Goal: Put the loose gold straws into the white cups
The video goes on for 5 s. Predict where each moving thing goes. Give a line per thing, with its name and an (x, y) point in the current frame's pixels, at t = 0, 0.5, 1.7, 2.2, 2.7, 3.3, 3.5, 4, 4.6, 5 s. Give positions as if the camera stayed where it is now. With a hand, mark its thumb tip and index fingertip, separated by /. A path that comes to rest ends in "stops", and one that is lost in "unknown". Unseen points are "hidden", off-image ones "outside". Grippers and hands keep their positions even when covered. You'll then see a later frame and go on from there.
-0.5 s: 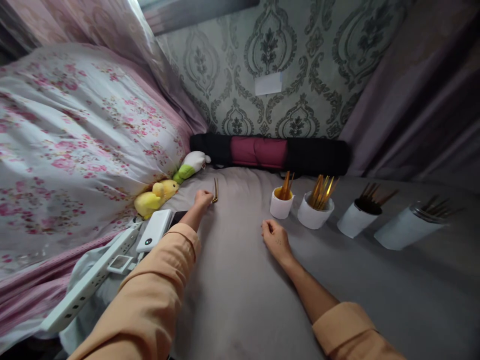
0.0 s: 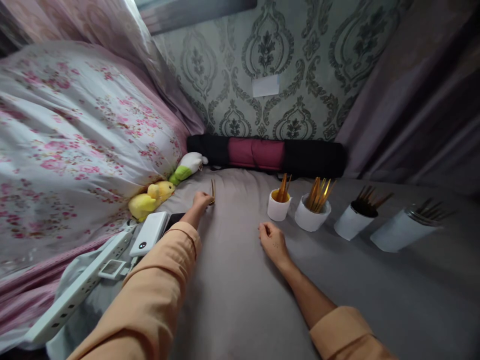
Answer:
gold straw: (214, 192) (214, 192) (214, 192) (213, 189) (214, 190) (215, 193) (215, 194) (219, 196) (230, 202) (240, 206)
left hand: (213, 200)/(211, 200) (214, 202)/(212, 201) (214, 196)/(212, 198) (215, 195)/(213, 195) (217, 196)/(216, 196) (221, 201)/(221, 199) (223, 202)/(223, 200) (229, 207)/(229, 205) (241, 218)/(242, 216) (250, 227)/(252, 224)

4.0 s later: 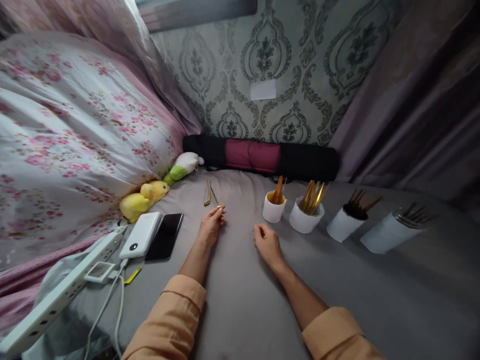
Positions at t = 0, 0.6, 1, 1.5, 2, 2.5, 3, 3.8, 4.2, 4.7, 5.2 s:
gold straw: (215, 197) (226, 203) (236, 208) (241, 211) (251, 213) (259, 219) (260, 220) (261, 221) (261, 221) (264, 221) (266, 219)
left hand: (224, 208)/(224, 206) (237, 219)/(238, 217) (245, 228)/(247, 225) (247, 235)/(250, 229) (246, 238)/(251, 231) (247, 241)/(253, 233) (246, 240)/(251, 235) (247, 241)/(251, 236) (248, 242)/(253, 235) (249, 247)/(254, 233) (252, 243)/(254, 236)
right hand: (256, 227)/(253, 233) (256, 227)/(253, 232) (256, 227)/(252, 231) (255, 227)/(251, 230) (256, 226)/(251, 227) (259, 226)/(254, 223) (260, 225)/(255, 222) (259, 223)/(255, 222) (261, 222)/(256, 222) (263, 221)/(258, 222) (265, 221)/(261, 223)

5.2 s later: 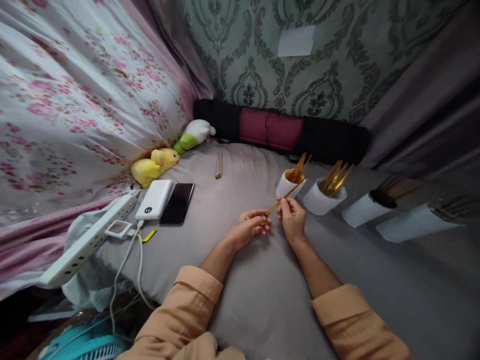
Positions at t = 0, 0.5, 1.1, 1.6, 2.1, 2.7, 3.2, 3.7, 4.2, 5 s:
gold straw: (284, 197) (286, 198) (285, 199) (288, 202) (289, 202) (289, 202) (290, 203) (291, 202) (303, 193) (327, 170)
right hand: (283, 199)/(277, 200) (284, 200)/(278, 202) (284, 200)/(278, 202) (293, 198)/(285, 199) (306, 186)/(298, 190) (315, 177)/(307, 181) (318, 178)/(313, 181) (320, 177)/(315, 182) (337, 167)/(330, 173) (374, 137)/(365, 144)

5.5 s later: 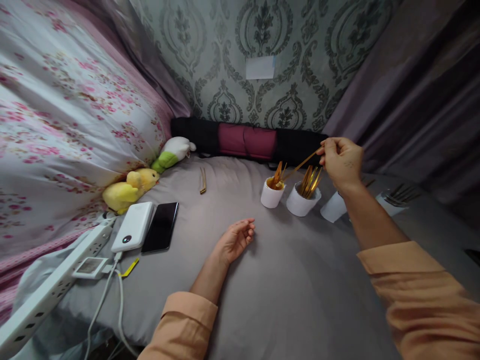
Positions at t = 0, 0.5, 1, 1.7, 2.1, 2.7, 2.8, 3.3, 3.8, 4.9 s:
gold straw: (297, 168) (284, 168) (278, 175) stops
right hand: (327, 140)/(320, 144) (297, 147)/(293, 151) (282, 156)/(277, 160) (278, 161)/(274, 165) (275, 160)/(271, 162) (277, 163)/(276, 159) (277, 162)/(276, 159) (278, 162)/(277, 159) (279, 161)/(277, 157) (283, 158)/(279, 157)

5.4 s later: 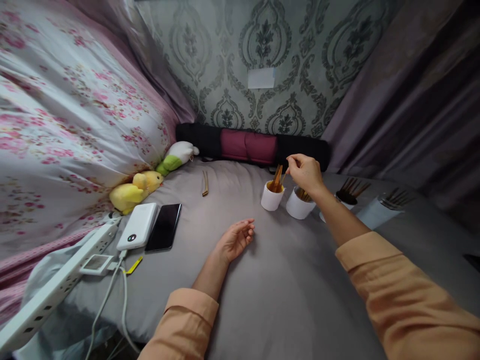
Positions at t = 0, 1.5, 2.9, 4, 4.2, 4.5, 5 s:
left hand: (250, 223)/(252, 220) (251, 225)/(254, 223) (218, 200)/(218, 200) (207, 192)/(205, 192) stops
right hand: (290, 159)/(286, 160) (268, 211)/(263, 220) stops

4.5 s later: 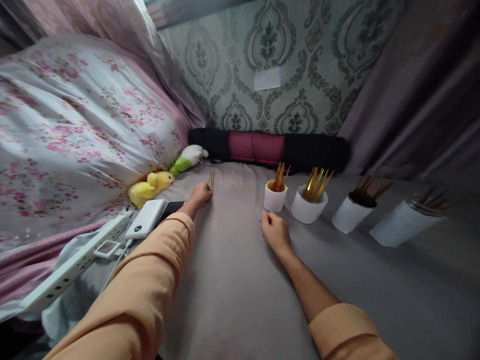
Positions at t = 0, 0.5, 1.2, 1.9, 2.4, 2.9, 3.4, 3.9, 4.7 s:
gold straw: (213, 182) (213, 182) (213, 182) (213, 182) (212, 182) (213, 181) (215, 182) (218, 184) (230, 197)
left hand: (211, 193)/(211, 193) (210, 193)/(211, 193) (211, 192)/(211, 192) (211, 191)/(210, 191) (210, 190)/(209, 191) (214, 188)/(213, 189) (218, 187)/(218, 187) (223, 193)/(224, 190) (237, 205)/(237, 204)

